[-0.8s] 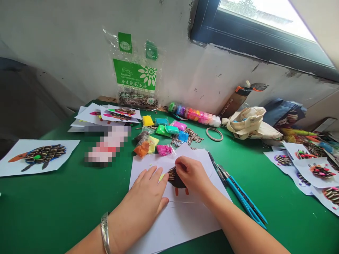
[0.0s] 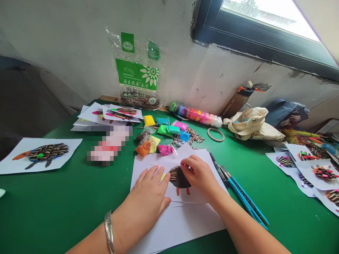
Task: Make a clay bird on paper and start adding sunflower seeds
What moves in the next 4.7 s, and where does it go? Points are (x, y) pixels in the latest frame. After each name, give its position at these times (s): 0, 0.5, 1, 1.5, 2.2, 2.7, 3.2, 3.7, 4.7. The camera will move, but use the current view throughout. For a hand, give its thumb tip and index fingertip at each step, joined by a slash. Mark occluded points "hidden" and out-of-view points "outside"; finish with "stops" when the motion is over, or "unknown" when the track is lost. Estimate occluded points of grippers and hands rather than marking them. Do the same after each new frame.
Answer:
small paper with dark clay bird: (180, 179) (180, 179) (183, 178) (182, 182) (182, 185) (180, 186) (177, 186) stops
striped sunflower seed: hidden hidden hidden hidden (194, 146) (182, 175) (176, 176) stops
right hand: (183, 166)/(179, 168) (181, 168)/(177, 173) (200, 155)/(195, 152) (201, 153)/(198, 150) (198, 150)/(194, 149) (186, 174)/(182, 176) (182, 176)/(177, 182) (181, 175)/(179, 183) (184, 177)/(183, 186)

